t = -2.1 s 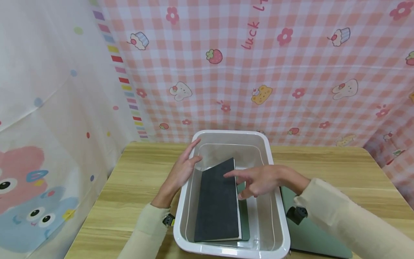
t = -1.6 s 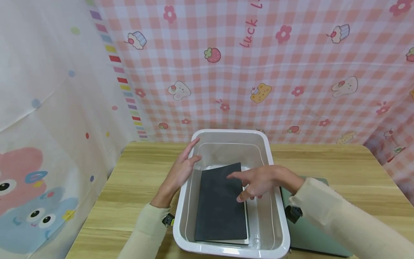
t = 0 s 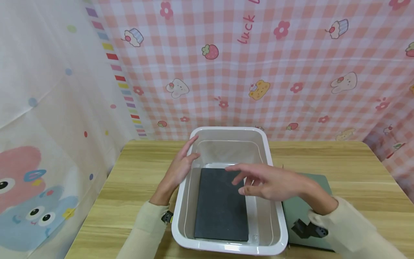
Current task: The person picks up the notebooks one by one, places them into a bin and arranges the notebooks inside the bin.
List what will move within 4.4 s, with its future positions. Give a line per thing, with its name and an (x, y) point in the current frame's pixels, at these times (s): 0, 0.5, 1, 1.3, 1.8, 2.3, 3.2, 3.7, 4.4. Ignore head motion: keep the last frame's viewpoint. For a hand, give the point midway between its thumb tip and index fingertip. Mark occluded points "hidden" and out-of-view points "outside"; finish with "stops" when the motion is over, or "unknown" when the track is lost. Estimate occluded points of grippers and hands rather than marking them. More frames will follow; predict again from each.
right hand: (230, 178) (234, 180) (245, 180) (255, 179) (271, 178) (282, 175) (302, 179) (318, 183) (326, 184)

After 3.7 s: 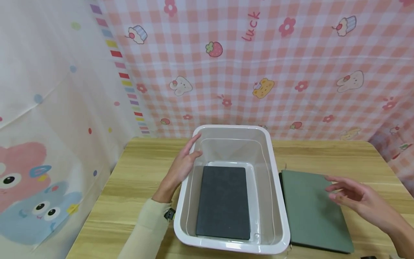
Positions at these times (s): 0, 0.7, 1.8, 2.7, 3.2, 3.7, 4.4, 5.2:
green notebook: (315, 210) (315, 210) (315, 210) (314, 209) (317, 208) (317, 208) (322, 207) (323, 204)
right hand: (321, 183) (330, 185) (325, 186) (321, 187) stops

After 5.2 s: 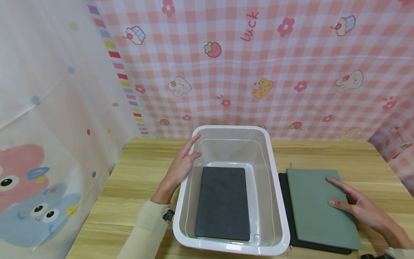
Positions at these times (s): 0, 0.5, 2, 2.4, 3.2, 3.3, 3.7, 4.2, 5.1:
green notebook: (322, 206) (322, 206) (322, 204) (322, 203) (322, 201) (322, 201) (322, 200) (321, 199) (326, 194)
right hand: (320, 185) (321, 183) (321, 179) (321, 179) (320, 175) (319, 175) (318, 174) (316, 172) (321, 166)

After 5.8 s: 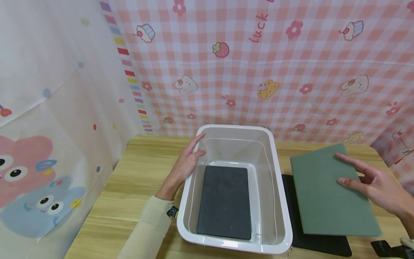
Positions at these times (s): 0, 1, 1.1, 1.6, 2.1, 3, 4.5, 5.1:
green notebook: (332, 191) (337, 184) (337, 182) (340, 178) (341, 172) (342, 162) (290, 149) (276, 150)
right hand: (329, 163) (335, 155) (336, 154) (340, 150) (344, 145) (348, 134) (297, 122) (282, 121)

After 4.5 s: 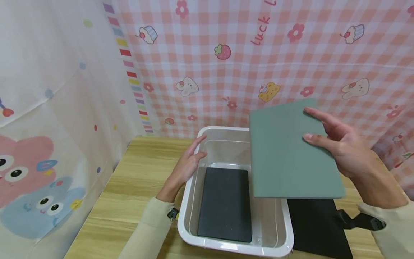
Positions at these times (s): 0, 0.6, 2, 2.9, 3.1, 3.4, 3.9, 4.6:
green notebook: (292, 151) (278, 152) (248, 153) (237, 162) (234, 163) (230, 166) (225, 169) (219, 173)
right hand: (299, 124) (283, 123) (252, 123) (242, 132) (239, 134) (235, 137) (230, 141) (224, 147)

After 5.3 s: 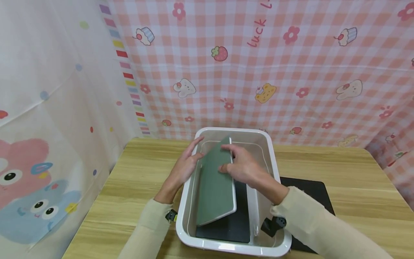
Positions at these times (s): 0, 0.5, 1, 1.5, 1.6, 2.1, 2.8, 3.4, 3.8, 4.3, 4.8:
green notebook: (217, 181) (216, 187) (215, 191) (214, 191) (214, 191) (213, 193) (212, 194) (213, 194) (214, 194) stops
right hand: (219, 155) (217, 160) (216, 164) (215, 166) (215, 166) (215, 168) (214, 170) (215, 173) (218, 175) (219, 175) (223, 178)

